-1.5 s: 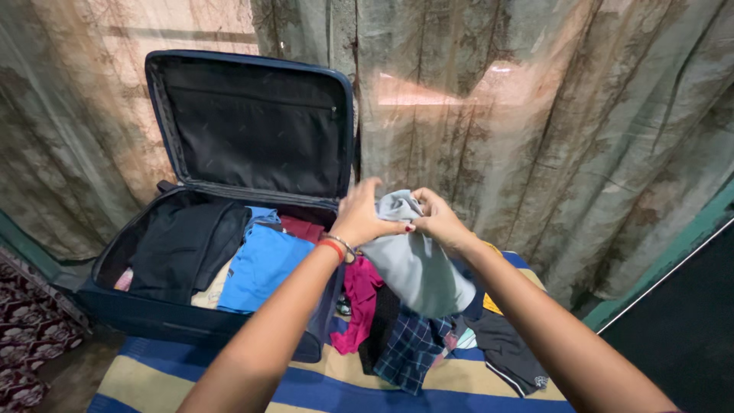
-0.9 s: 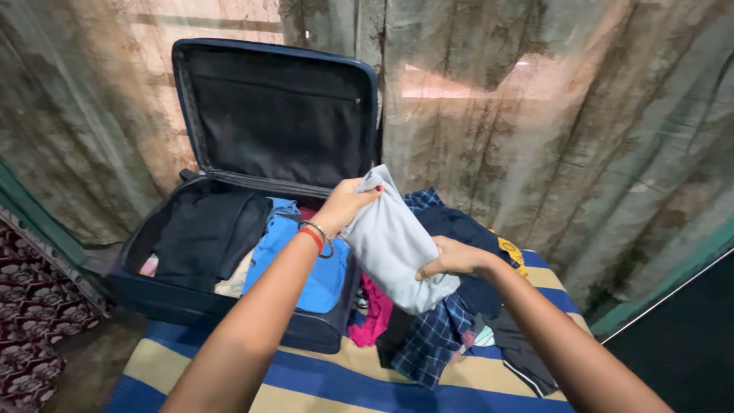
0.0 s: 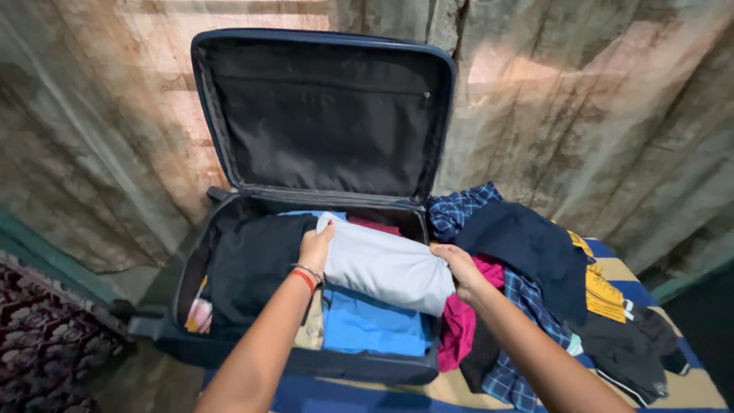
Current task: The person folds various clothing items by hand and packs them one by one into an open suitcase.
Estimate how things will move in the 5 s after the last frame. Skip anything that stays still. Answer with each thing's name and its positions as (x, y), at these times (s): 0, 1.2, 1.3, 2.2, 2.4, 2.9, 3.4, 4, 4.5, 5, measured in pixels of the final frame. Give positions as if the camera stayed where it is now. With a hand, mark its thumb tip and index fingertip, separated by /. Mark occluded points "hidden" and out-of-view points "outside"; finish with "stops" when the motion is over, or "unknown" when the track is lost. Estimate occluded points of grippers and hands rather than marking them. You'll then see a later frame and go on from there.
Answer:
light gray garment: (384, 266) (372, 235) (368, 232) (366, 244) (371, 240) (380, 245) stops
pink long-sleeved shirt: (461, 319) (461, 319) (461, 319) (461, 319) (461, 319) (464, 313) (497, 303) (515, 256) (536, 266) (592, 296)
left hand: (332, 225)/(337, 237) (369, 242)/(368, 213) (369, 249)/(370, 224) (365, 255)/(363, 240) (368, 251)/(370, 242) (473, 296)/(474, 273) (524, 304)/(511, 262) (494, 227)/(505, 218) (496, 221)/(504, 217) (567, 260)/(569, 230)
right hand: (433, 249)/(429, 249) (394, 219)/(402, 205) (377, 236)/(382, 222) (377, 258)/(389, 243) (389, 268)/(392, 243) (492, 309)/(491, 287) (532, 268)/(538, 264) (537, 274)/(543, 264) (587, 230)/(569, 229) (613, 203)/(596, 202)

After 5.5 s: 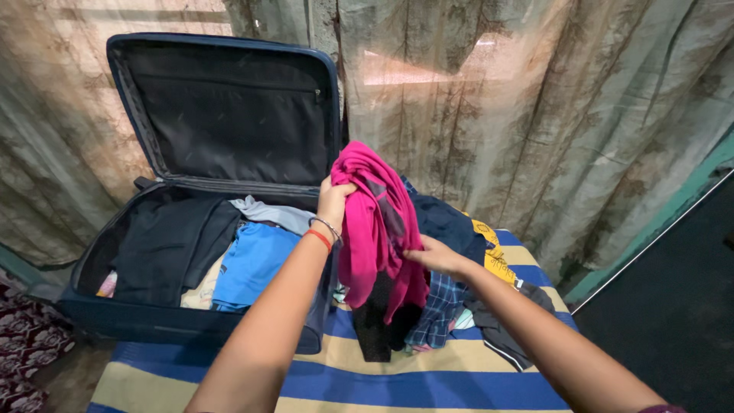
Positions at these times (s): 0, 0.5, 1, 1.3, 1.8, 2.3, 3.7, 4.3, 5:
pink long-sleeved shirt: (378, 229) (398, 244) (393, 236) (371, 250) (377, 244) (391, 270) (382, 263) (371, 261) (350, 254)
left hand: (354, 183)/(358, 171) (380, 222)/(387, 200) (388, 198)/(389, 199) (368, 174)/(379, 176) (330, 179)/(335, 183) (376, 230)/(365, 195) (378, 226)/(377, 190) (353, 158)/(361, 149) (299, 145)/(299, 136)
right hand: (401, 256)/(393, 243) (400, 171)/(395, 178) (421, 182)/(415, 163) (395, 231)/(391, 209) (442, 204)/(433, 206) (430, 191)/(414, 190) (410, 185)/(396, 171) (376, 221)/(376, 184) (419, 210)/(409, 201)

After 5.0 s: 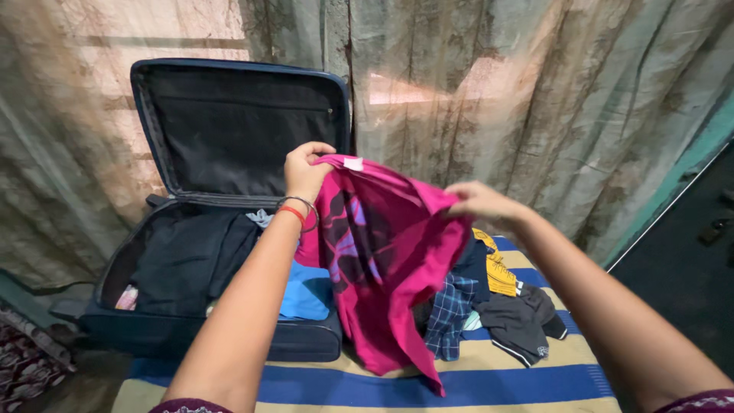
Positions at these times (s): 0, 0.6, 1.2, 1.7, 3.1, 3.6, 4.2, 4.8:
pink long-sleeved shirt: (384, 258) (406, 250) (414, 256) (411, 256) (414, 266) (415, 269) (419, 271) (417, 279)
left hand: (333, 160)/(333, 152) (322, 151)/(326, 150) (381, 173)/(386, 163) (372, 165)/(377, 157) (368, 184)/(365, 179) (343, 197)/(335, 191) (377, 190)/(381, 196) (404, 192)/(405, 195)
right hand: (446, 215)/(435, 207) (468, 183)/(472, 188) (467, 163)/(465, 170) (441, 208)/(432, 203) (442, 197)/(434, 196) (477, 200)/(487, 201) (457, 188)/(454, 196) (411, 213)/(400, 200)

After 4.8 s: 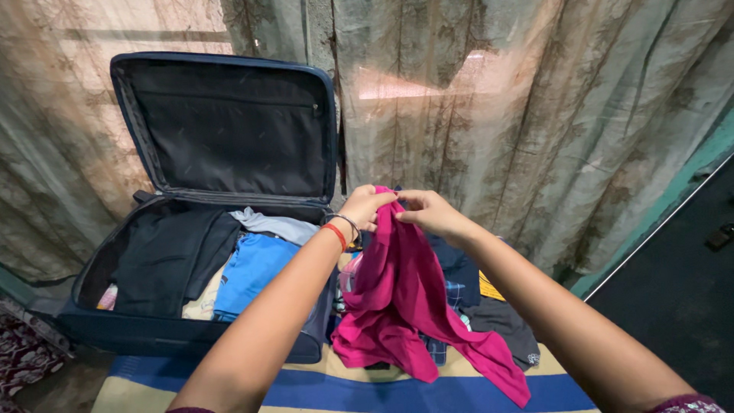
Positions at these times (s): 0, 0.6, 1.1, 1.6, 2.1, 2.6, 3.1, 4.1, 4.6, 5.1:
pink long-sleeved shirt: (400, 287) (400, 286) (403, 289) (409, 280) (402, 291) (394, 291) (376, 278) (391, 233) (397, 220) (408, 265)
left hand: (393, 195)/(393, 198) (375, 194)/(375, 195) (387, 196)/(388, 195) (394, 216)/(393, 220) (392, 205)/(391, 212) (390, 196)/(396, 200) (372, 163)/(379, 160) (351, 167)/(362, 168) (353, 199)/(361, 189) (398, 222)/(399, 203)
right hand: (397, 218)/(387, 204) (410, 218)/(413, 228) (425, 199)/(432, 190) (418, 203)/(417, 201) (411, 209)/(410, 189) (409, 199)/(409, 163) (380, 226)/(369, 190) (449, 113)/(439, 106) (455, 113)/(450, 106) (439, 132)/(431, 124)

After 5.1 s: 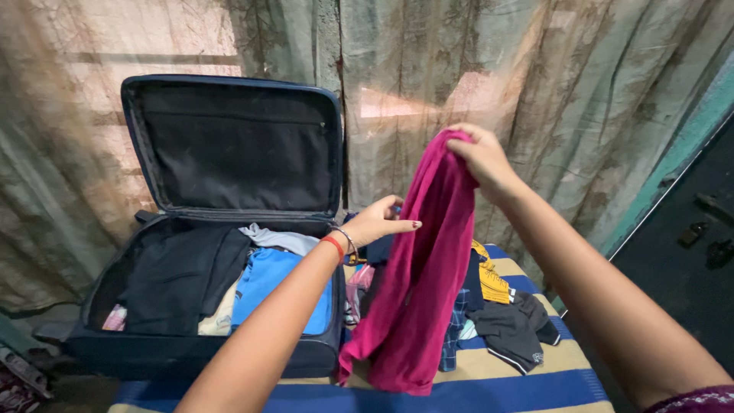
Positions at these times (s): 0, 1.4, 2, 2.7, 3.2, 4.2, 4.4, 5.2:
pink long-sleeved shirt: (427, 264) (426, 254) (402, 278) (380, 260) (394, 248) (382, 241) (402, 253) (390, 261)
left hand: (413, 226)/(409, 209) (363, 188)/(356, 191) (385, 184)/(395, 207) (368, 160)/(375, 164) (358, 147)/(356, 152) (324, 141)/(349, 149) (323, 186)/(371, 209) (369, 189)/(374, 191)
right hand: (450, 141)/(442, 134) (456, 185)/(450, 182) (404, 172)/(397, 175) (391, 202)/(404, 192) (418, 203)/(426, 198) (393, 231)/(383, 219) (409, 191)/(398, 187) (418, 215)/(408, 207)

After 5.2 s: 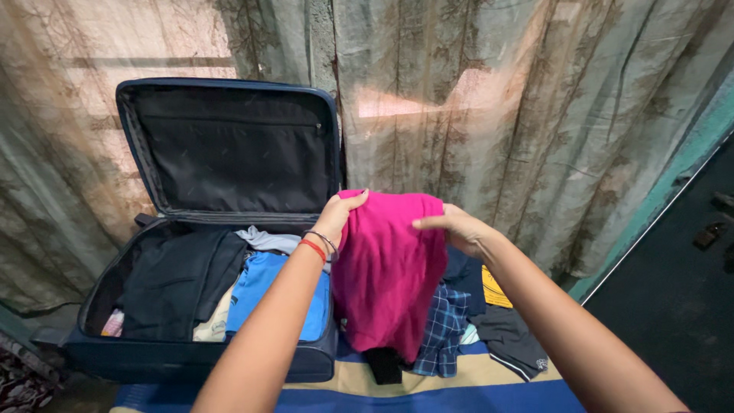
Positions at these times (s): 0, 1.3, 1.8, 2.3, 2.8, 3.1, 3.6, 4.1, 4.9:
pink long-sleeved shirt: (389, 266) (383, 253) (380, 243) (387, 252) (408, 237) (394, 242) (385, 244) (400, 249) (400, 256)
left hand: (367, 192)/(373, 194) (358, 189)/(342, 180) (372, 192)/(378, 186) (331, 182)/(355, 192) (349, 205)/(386, 214) (368, 231)/(373, 217) (352, 207)/(355, 200) (391, 240)/(369, 194) (384, 235)/(385, 205)
right hand: (418, 219)/(408, 211) (412, 191)/(408, 182) (414, 207)/(415, 181) (407, 227)/(395, 212) (436, 194)/(421, 192) (430, 220)/(426, 203) (435, 213)/(430, 213) (436, 221)/(427, 213) (427, 238)/(441, 191)

